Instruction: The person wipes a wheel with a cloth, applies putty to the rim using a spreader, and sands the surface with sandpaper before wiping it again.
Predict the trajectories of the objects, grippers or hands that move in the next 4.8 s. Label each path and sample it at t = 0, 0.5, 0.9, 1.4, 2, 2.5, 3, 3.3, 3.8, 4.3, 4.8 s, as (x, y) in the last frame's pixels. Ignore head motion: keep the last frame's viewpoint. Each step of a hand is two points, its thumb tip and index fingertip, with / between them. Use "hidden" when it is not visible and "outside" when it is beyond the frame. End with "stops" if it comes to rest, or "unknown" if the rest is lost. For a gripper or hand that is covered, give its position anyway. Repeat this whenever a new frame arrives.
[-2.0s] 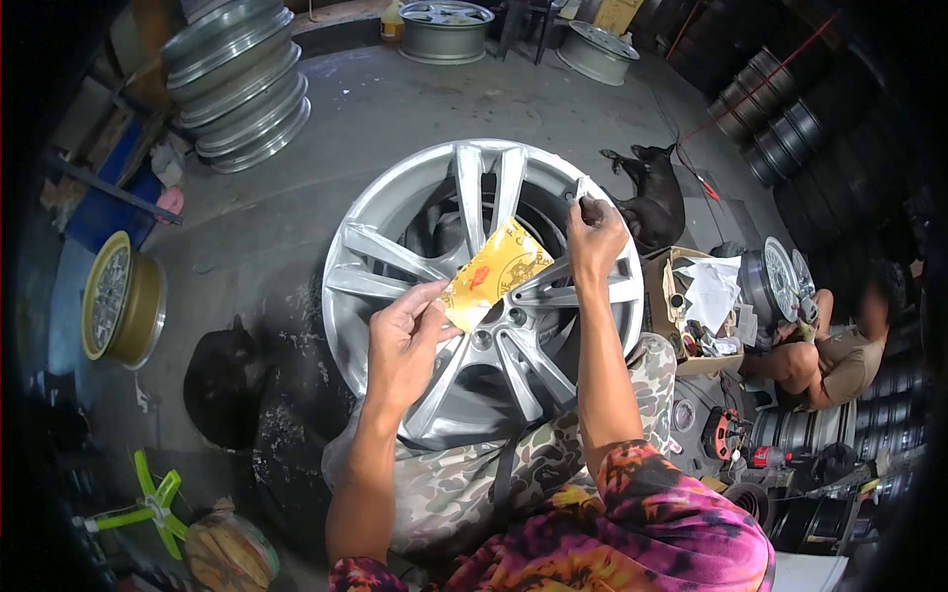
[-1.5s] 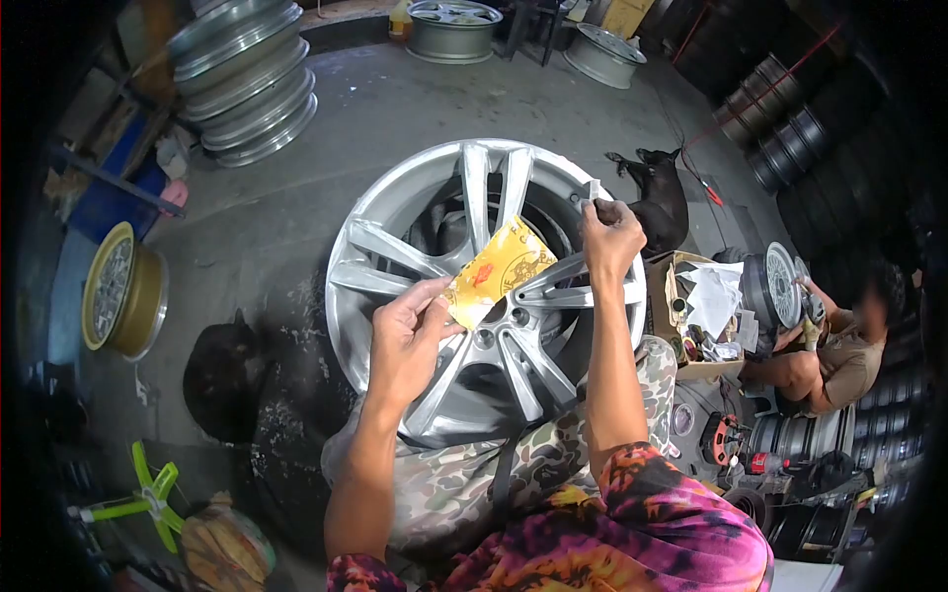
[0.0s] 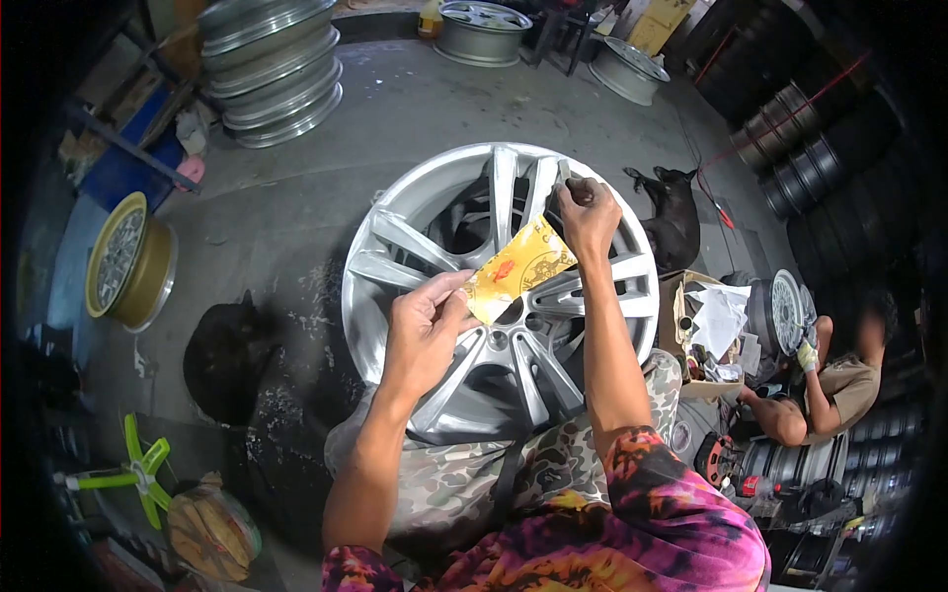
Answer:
yellow printed putty card: (517, 269) (515, 270) (527, 276) (539, 305) (513, 289) (504, 282) (503, 282) (499, 281) (494, 278) (485, 271) (447, 244)
small metal putty spreader: (566, 176) (577, 182) (567, 176) (627, 199) (539, 152) (515, 155) (512, 153) (520, 151) (514, 156) (507, 150) (494, 152)
left hand: (464, 293)/(476, 275) (462, 292)/(475, 276) (473, 297)/(486, 283) (484, 317)/(499, 304) (457, 307)/(472, 295) (450, 303)/(465, 290) (449, 302)/(464, 290) (445, 301)/(460, 288) (441, 299)/(457, 286) (433, 294)/(448, 280) (402, 274)/(416, 259)
right hand: (566, 188)/(576, 187) (575, 194)/(585, 192) (575, 188)/(579, 191) (639, 196)/(634, 200) (548, 153)/(552, 161) (529, 164)/(532, 159) (517, 171)/(524, 161) (523, 169)/(530, 159) (522, 176)/(527, 164) (514, 171)/(517, 159) (508, 171)/(509, 161)

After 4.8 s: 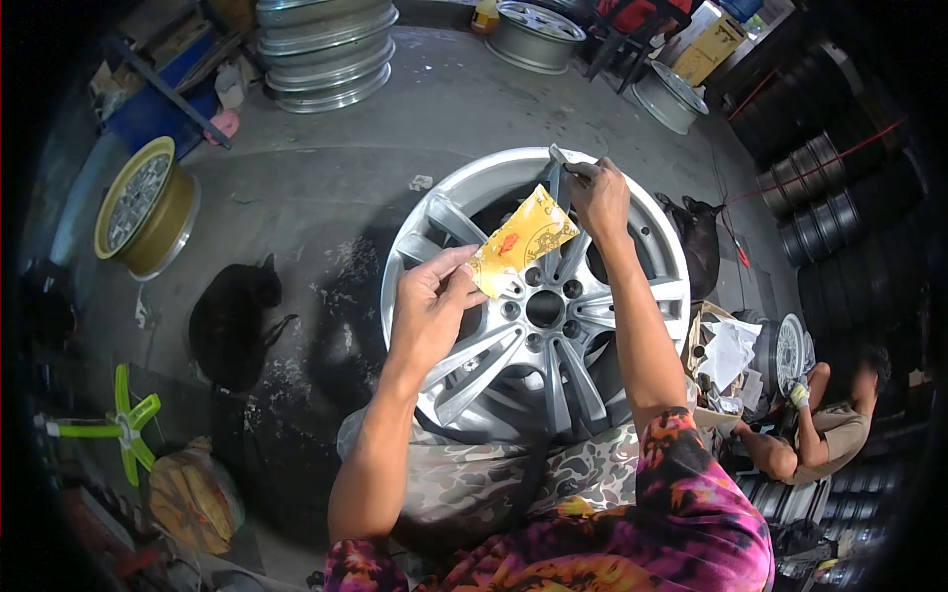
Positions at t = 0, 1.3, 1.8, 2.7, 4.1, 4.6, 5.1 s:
yellow printed putty card: (521, 241) (509, 233) (514, 235) (512, 235) (549, 256) stops
small metal putty spreader: (561, 158) (538, 161) (564, 162) (558, 176) (568, 139) (583, 143) (624, 164)
left hand: (472, 264)/(485, 251) (463, 257)/(473, 243) (466, 257)/(476, 246) (467, 255)/(478, 245) (497, 271)/(508, 260) stops
right hand: (572, 180)/(575, 169) (535, 185)/(544, 167) (567, 183)/(570, 167) (550, 180)/(552, 171) (578, 126)/(576, 128) (596, 129)/(590, 129) (625, 150)/(624, 156)

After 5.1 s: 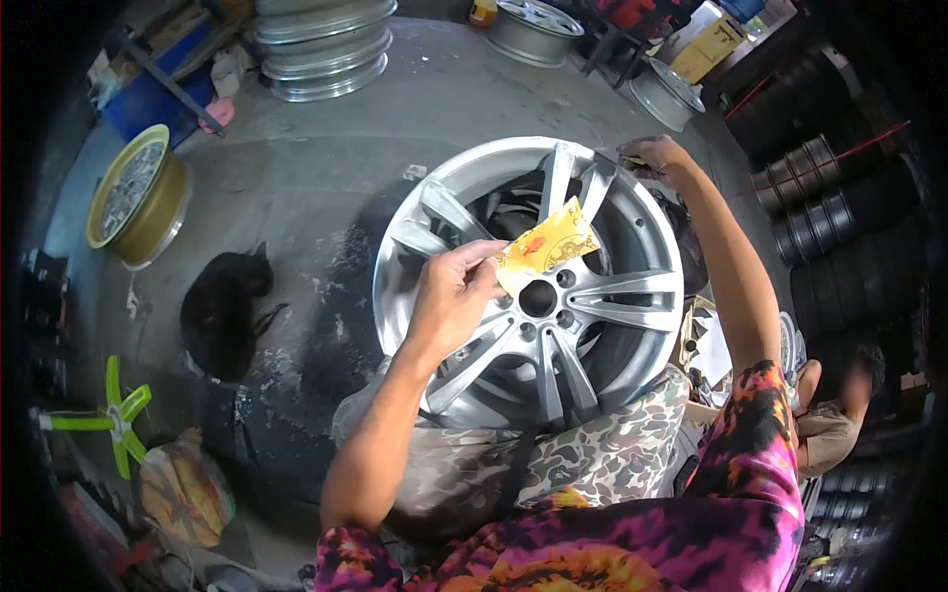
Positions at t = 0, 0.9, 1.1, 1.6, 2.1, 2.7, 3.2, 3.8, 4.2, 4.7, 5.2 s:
yellow printed putty card: (545, 246) (342, 192) (314, 190) (430, 209) (530, 223) (575, 224) (576, 225) (575, 223) (574, 223) (585, 224) (586, 223)
small metal putty spreader: (619, 157) (621, 206) (683, 245) (695, 320) (639, 366) (590, 398) (594, 397) (589, 403) (595, 405) (594, 390) (607, 386)
left hand: (493, 260)/(503, 248) (319, 241)/(323, 220) (297, 238)/(301, 217) (409, 221)/(408, 206) (508, 232)/(501, 216) (554, 230)/(545, 214) stops
right hand: (621, 144)/(619, 149) (631, 207)/(625, 209) (685, 255)/(682, 254) (698, 330)/(692, 327) (645, 380)/(642, 369) (594, 409)/(597, 398) (599, 414)/(603, 400) (596, 414)/(599, 402) (599, 419)/(602, 404) (597, 393)/(592, 389) (609, 398)/(607, 392)

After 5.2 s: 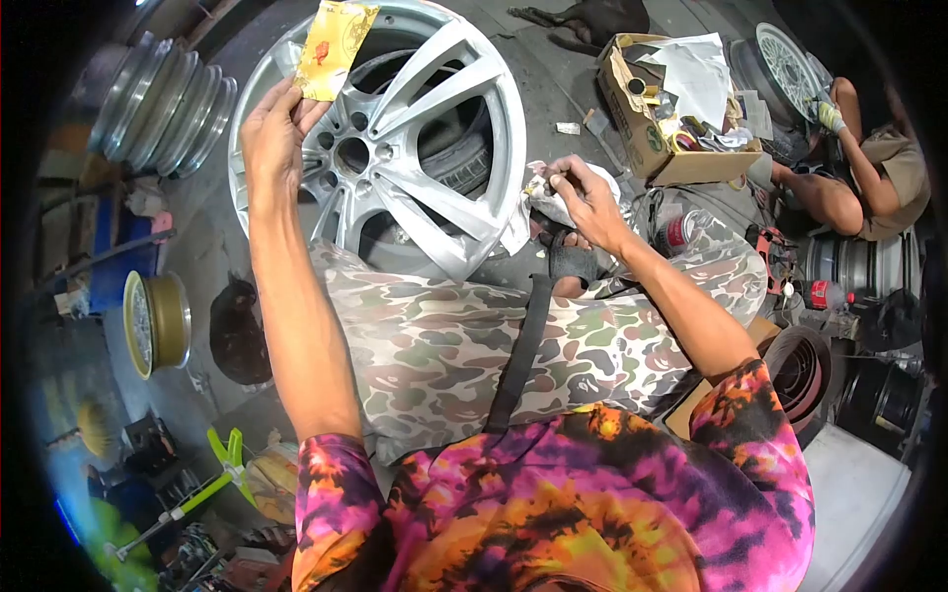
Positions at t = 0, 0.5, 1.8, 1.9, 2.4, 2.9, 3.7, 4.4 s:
right hand: (554, 189)/(550, 184) (565, 172)/(565, 168) (559, 183)/(555, 167) (564, 189)/(559, 173) (564, 190)/(558, 173) (565, 182)/(560, 164) (540, 187)/(540, 171) (544, 190)/(541, 173)

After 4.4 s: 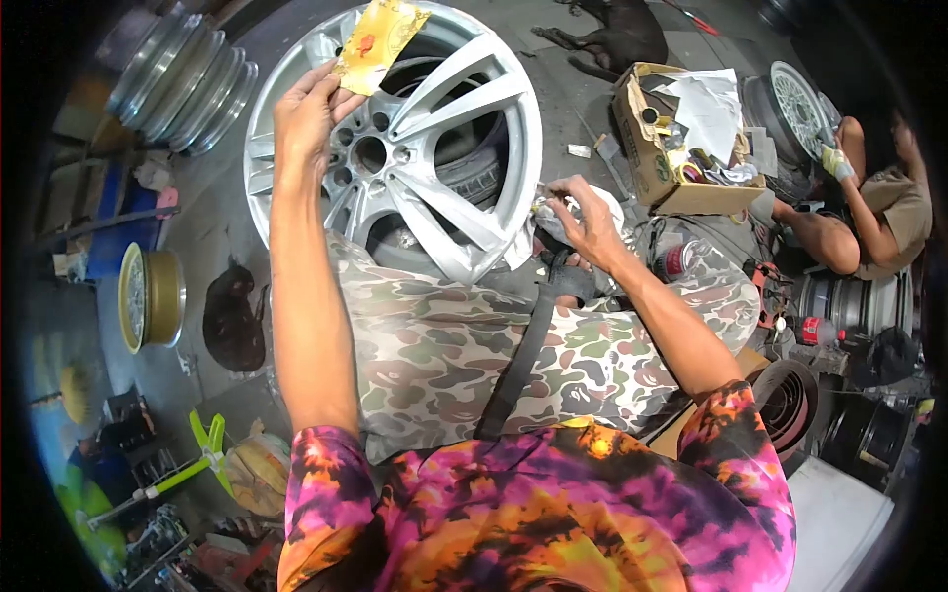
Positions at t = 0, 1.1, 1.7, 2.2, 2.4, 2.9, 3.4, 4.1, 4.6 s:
silver alloy wheel with five double spokes: (387, 145) (387, 145) (407, 152) (417, 156) (388, 165) (327, 144) (323, 147) (321, 148) (337, 140)
yellow printed putty card: (379, 44) (328, 59) (346, 251) (388, 253) (394, 257) (358, 206) (282, 241) (284, 233) (285, 224)
small metal putty spreader: (547, 191) (558, 193) (586, 140) (586, 89) (488, 3) (516, 41) (455, 106) (427, 159) (424, 161)
left hand: (333, 75)/(339, 66) (288, 88)/(298, 79) (337, 236)/(337, 240) (367, 246)/(374, 247) (372, 252)/(380, 250) (336, 203)/(344, 198) (257, 238)/(270, 237) (267, 224)/(275, 226) (267, 216)/(274, 220)
right hand: (555, 206)/(554, 190) (577, 205)/(570, 191) (587, 149)/(571, 160) (593, 95)/(586, 104) (492, 4)/(499, 11) (520, 44)/(506, 55) (454, 114)/(449, 121) (432, 162)/(432, 166) (419, 156)/(426, 163)

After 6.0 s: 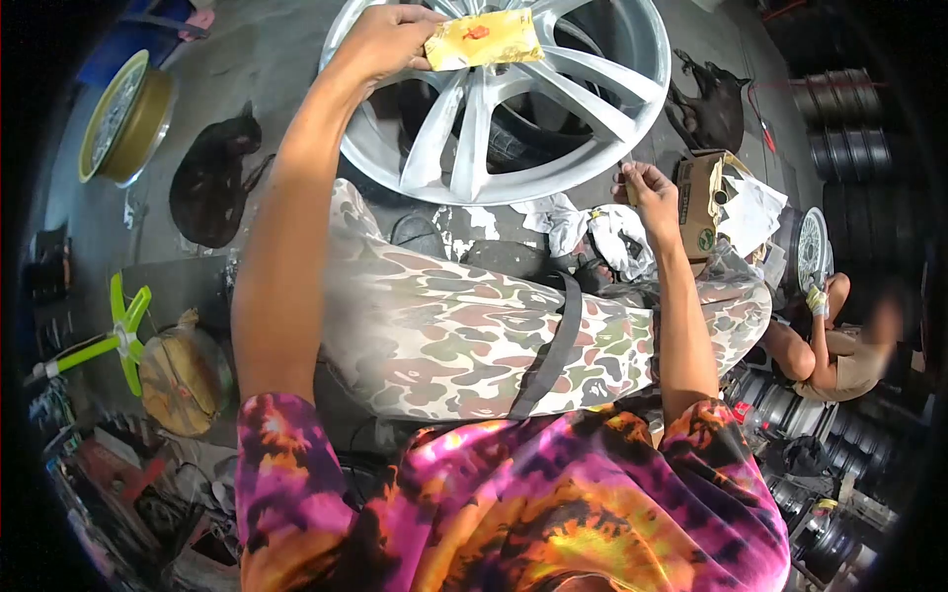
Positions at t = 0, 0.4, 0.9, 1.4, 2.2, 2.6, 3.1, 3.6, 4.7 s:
yellow printed putty card: (484, 40) (531, 16) (672, 200) (653, 118) outside outside outside outside outside
small metal putty spreader: (630, 181) (598, 197) (590, 217) (581, 242) (554, 59) (399, 80) (328, 80) (336, 84) (338, 111)
left hand: (434, 28)/(442, 27) (481, 13)/(492, 12) (629, 181)/(644, 179) (598, 111)/(612, 104) (482, 10)/(501, 8) (589, 50)/outside (601, 31)/outside (572, 8)/outside (573, 29)/outside
right hand: (627, 163)/(621, 169) (587, 192)/(585, 201) (574, 215)/(572, 204) (595, 248)/(590, 243) (580, 87)/(567, 69) (424, 83)/(416, 74) (341, 72)/(339, 66) (354, 72)/(344, 69) (359, 102)/(349, 96)

